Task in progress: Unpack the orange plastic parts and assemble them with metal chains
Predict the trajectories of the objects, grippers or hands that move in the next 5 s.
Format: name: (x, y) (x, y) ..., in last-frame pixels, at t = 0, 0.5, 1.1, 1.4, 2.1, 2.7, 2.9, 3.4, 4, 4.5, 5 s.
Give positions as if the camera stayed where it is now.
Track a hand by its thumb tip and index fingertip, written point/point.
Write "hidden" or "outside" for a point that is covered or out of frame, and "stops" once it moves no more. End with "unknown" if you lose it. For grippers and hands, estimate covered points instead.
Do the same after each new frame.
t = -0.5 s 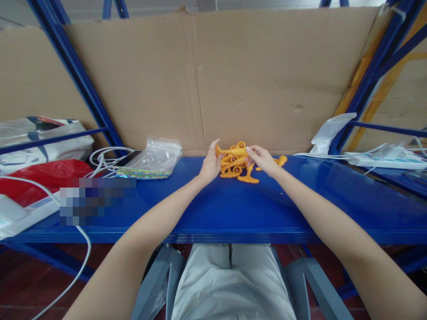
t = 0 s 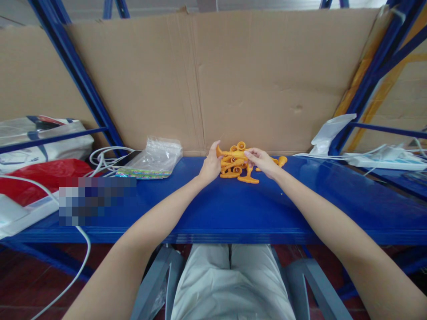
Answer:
orange T-handle with metal spiral: (219, 152) (223, 154) (225, 156) (225, 155) (225, 156) stops
left hand: (222, 155)/(219, 140) (224, 157)/(224, 144) (227, 159)/(229, 147) (227, 158)/(228, 145) (223, 156)/(226, 136) (222, 165)/(224, 146) (222, 164)/(225, 147) (223, 167)/(231, 158) stops
right hand: (241, 150)/(244, 156) (238, 159)/(239, 159) (237, 164)/(236, 162) (236, 164)/(236, 164) (235, 161)/(234, 163) (239, 160)/(240, 159) (242, 158)/(240, 156) (241, 159)/(238, 157) (243, 158)/(237, 159) (239, 163)/(237, 158) (244, 160)/(237, 157)

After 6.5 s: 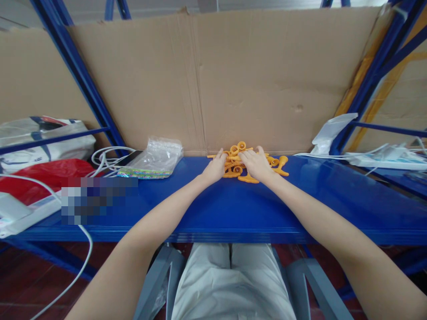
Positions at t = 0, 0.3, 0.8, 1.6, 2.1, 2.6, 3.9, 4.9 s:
orange T-handle with metal spiral: (227, 157) (227, 159) (222, 158) (196, 158) (198, 160) (199, 160) (190, 157) (191, 156)
left hand: (222, 162)/(227, 158) (226, 163)/(230, 163) (218, 162)/(225, 156) (188, 159)/(195, 156) (195, 163)/(199, 164) (195, 164)/(195, 158) (192, 164)/(190, 162) (194, 164)/(192, 164)

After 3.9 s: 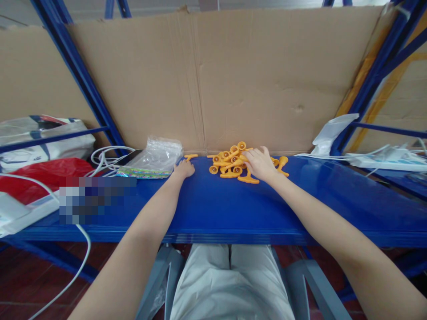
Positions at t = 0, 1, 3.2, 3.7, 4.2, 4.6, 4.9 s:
orange plastic sleeve: (243, 157) (243, 157) (247, 155) (295, 147) (293, 152) (281, 152) (278, 154)
left hand: (192, 164)/(190, 162) (194, 164)/(191, 164) (190, 165)/(190, 161) (194, 162)/(195, 158) (195, 162)/(198, 161) stops
right hand: (246, 160)/(242, 156) (245, 160)/(241, 156) (246, 157)/(244, 153) (289, 149)/(291, 147) (288, 154)/(290, 151) (280, 153)/(280, 152) (278, 154)/(277, 153)

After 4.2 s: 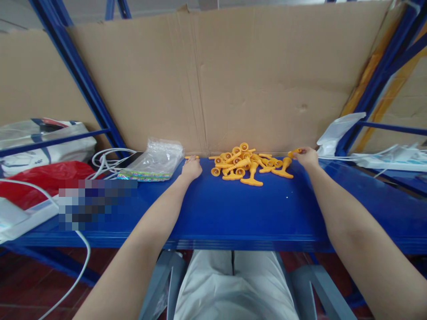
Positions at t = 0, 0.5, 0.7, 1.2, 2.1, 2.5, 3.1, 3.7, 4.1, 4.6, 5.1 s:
orange plastic sleeve: (297, 153) (284, 153) (281, 155) stops
orange T-handle with metal spiral: hidden hidden hidden hidden hidden (229, 168) (230, 163) (232, 162) (231, 163) (216, 155) (213, 154)
orange plastic sleeve: hidden hidden hidden hidden (244, 162) (241, 164) (240, 162) (241, 163) (242, 161) (288, 145) (297, 158)
left hand: (197, 164)/(200, 162) (197, 164)/(200, 162) (197, 164)/(200, 162) (199, 164)/(203, 162) (229, 172)/(231, 174) (229, 172)/(233, 167) (230, 164)/(229, 166) (230, 165)/(237, 162) (235, 163)/(239, 162) (219, 155)/(222, 154) (212, 155)/(215, 154)
right hand: (292, 155)/(293, 152) (284, 154)/(284, 152) (281, 155)/(281, 154) (282, 156)/(281, 153) (249, 163)/(243, 156) (250, 166)/(241, 162) (241, 164)/(236, 158) (240, 165)/(238, 162) (244, 161)/(237, 160) (282, 145)/(283, 144) (295, 160)/(295, 157)

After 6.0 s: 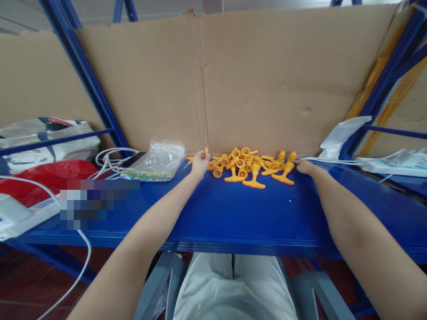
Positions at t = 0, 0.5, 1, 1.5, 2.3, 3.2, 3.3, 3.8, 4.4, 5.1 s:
orange T-handle with metal spiral: (206, 153) (208, 153) (200, 147) (196, 156) stops
orange T-handle with metal spiral: (283, 179) (283, 179) (283, 179) (283, 179) (283, 179) (283, 179) (283, 179) (283, 177) (250, 166) (227, 160)
orange plastic sleeve: (288, 168) (288, 168) (288, 168) (288, 168) (288, 168) (288, 168) (288, 168) (290, 166) (261, 151) (241, 166)
left hand: (210, 154)/(209, 152) (210, 157)/(209, 156) (198, 147)/(199, 146) (199, 162)/(198, 159) (193, 168)/(198, 159) (193, 168)/(198, 159) (192, 168)/(198, 160) (199, 160)/(205, 153) (240, 167)/(240, 158) (223, 160)/(229, 156)

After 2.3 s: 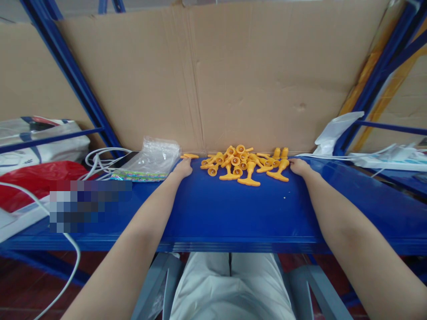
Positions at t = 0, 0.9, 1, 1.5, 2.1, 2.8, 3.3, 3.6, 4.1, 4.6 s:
orange T-handle with metal spiral: (278, 175) (278, 175) (278, 175) (277, 174) (242, 163) (220, 157) (221, 158) (217, 157) stops
orange plastic sleeve: (283, 164) (283, 164) (283, 164) (285, 163) (255, 149) (235, 164) (237, 159) (251, 147) (292, 154) (290, 157)
left hand: (188, 167)/(193, 158) (187, 167)/(193, 158) (187, 167)/(193, 158) (194, 158)/(200, 152) (235, 165)/(235, 156) (218, 158)/(224, 154) (218, 160)/(222, 158) (215, 160)/(215, 159) (212, 159)/(212, 160) (212, 160)/(211, 161)
right hand: (290, 163)/(284, 160) (282, 156)/(283, 162) (280, 157)/(282, 162) (282, 154)/(284, 160) (256, 137)/(261, 142) (234, 168)/(235, 168) (240, 160)/(235, 156) (255, 149)/(249, 145) (291, 157)/(290, 152) (292, 165)/(288, 163)

